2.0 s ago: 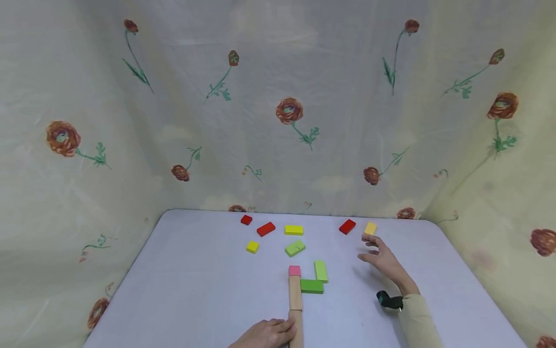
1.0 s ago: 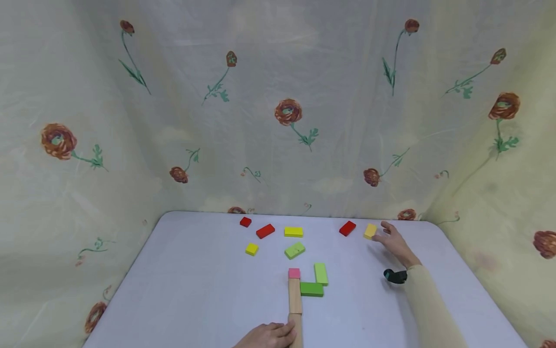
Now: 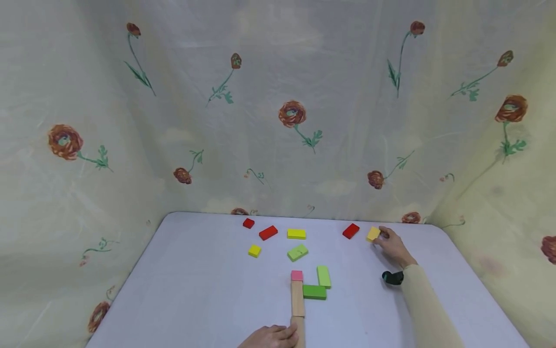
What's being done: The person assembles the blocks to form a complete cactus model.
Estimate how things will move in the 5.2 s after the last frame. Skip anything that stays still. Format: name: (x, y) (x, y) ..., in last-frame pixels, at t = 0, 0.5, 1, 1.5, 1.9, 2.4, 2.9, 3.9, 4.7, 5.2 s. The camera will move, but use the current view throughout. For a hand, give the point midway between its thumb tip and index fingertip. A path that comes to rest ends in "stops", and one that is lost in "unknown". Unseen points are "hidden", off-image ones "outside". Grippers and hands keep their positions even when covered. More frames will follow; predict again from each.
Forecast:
pale orange rectangular block: (373, 234) (372, 237) (367, 242) (354, 248) (338, 250) (327, 251) (323, 253) (321, 256) stops
right hand: (376, 230) (376, 234) (369, 240) (357, 244) (342, 246) (331, 246) (328, 248) (326, 250) (327, 249) (336, 237)

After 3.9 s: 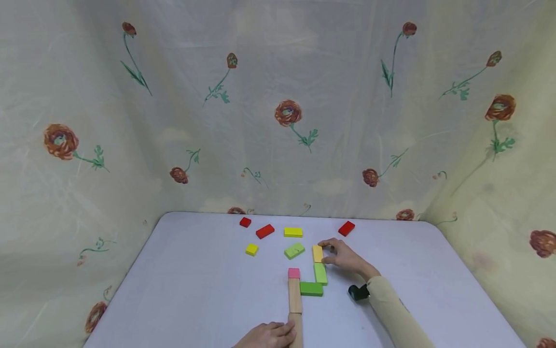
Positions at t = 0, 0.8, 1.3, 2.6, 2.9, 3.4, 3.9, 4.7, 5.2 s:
right hand: (323, 247) (323, 247) (332, 235) (312, 234) (302, 241) (299, 245) (300, 246) (298, 247) (298, 250)

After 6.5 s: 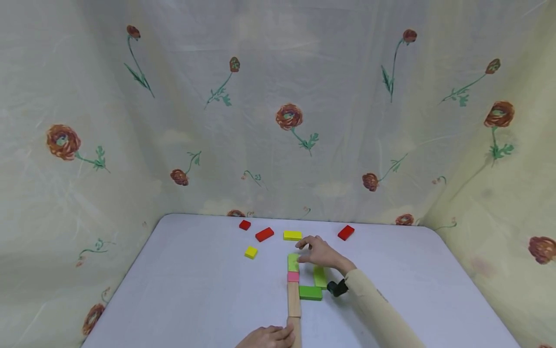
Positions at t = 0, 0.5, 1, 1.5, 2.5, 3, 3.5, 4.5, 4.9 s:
red rectangular block: (346, 233) (346, 233) (346, 233) (346, 232) (346, 233) (341, 233) (313, 232) (294, 244) (293, 244)
right hand: (301, 248) (324, 231) (345, 226) (351, 227) (351, 231) (346, 230) (319, 228) (300, 239) (299, 239)

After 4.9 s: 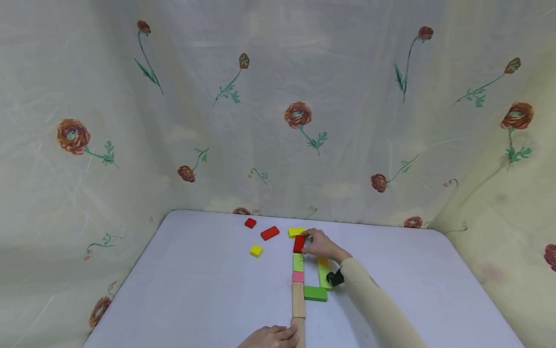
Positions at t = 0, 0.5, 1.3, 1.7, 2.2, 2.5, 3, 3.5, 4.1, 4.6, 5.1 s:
left hand: (304, 342) (303, 342) (303, 343) (303, 343) (303, 343) (305, 342) (305, 341) (302, 318) (262, 248) stops
right hand: (305, 239) (304, 239) (304, 238) (311, 231) (327, 241) (329, 252) (328, 260) stops

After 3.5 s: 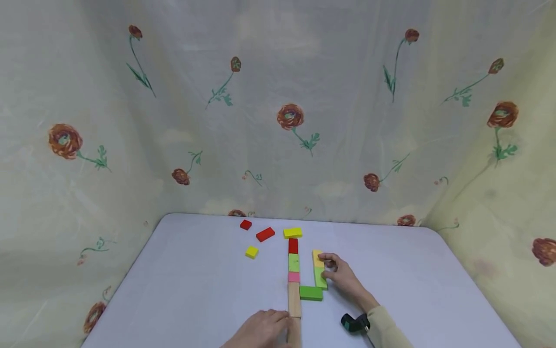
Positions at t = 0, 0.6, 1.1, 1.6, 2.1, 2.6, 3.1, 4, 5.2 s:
small yellow square block: (252, 252) (252, 252) (253, 251) (252, 250) (267, 250) (280, 241) (284, 235) (292, 233) (293, 234)
left hand: (297, 318) (258, 249) (260, 250) (259, 248) (273, 247) (285, 239) (289, 233) (295, 229) (297, 230)

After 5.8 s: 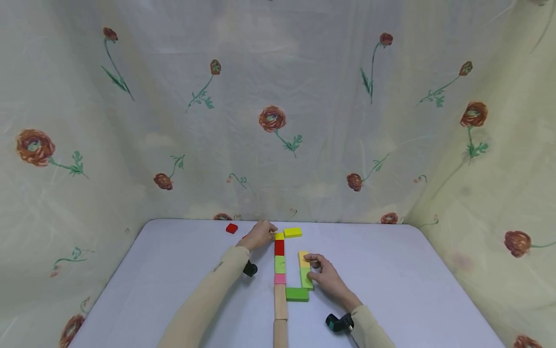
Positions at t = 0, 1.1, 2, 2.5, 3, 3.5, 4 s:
long yellow rectangular block: (293, 232) (293, 230) (295, 230) (287, 234) (264, 246) (252, 261) (253, 263)
left hand: (282, 230) (293, 226) (296, 228) (291, 233) (270, 245) (259, 256) (261, 256)

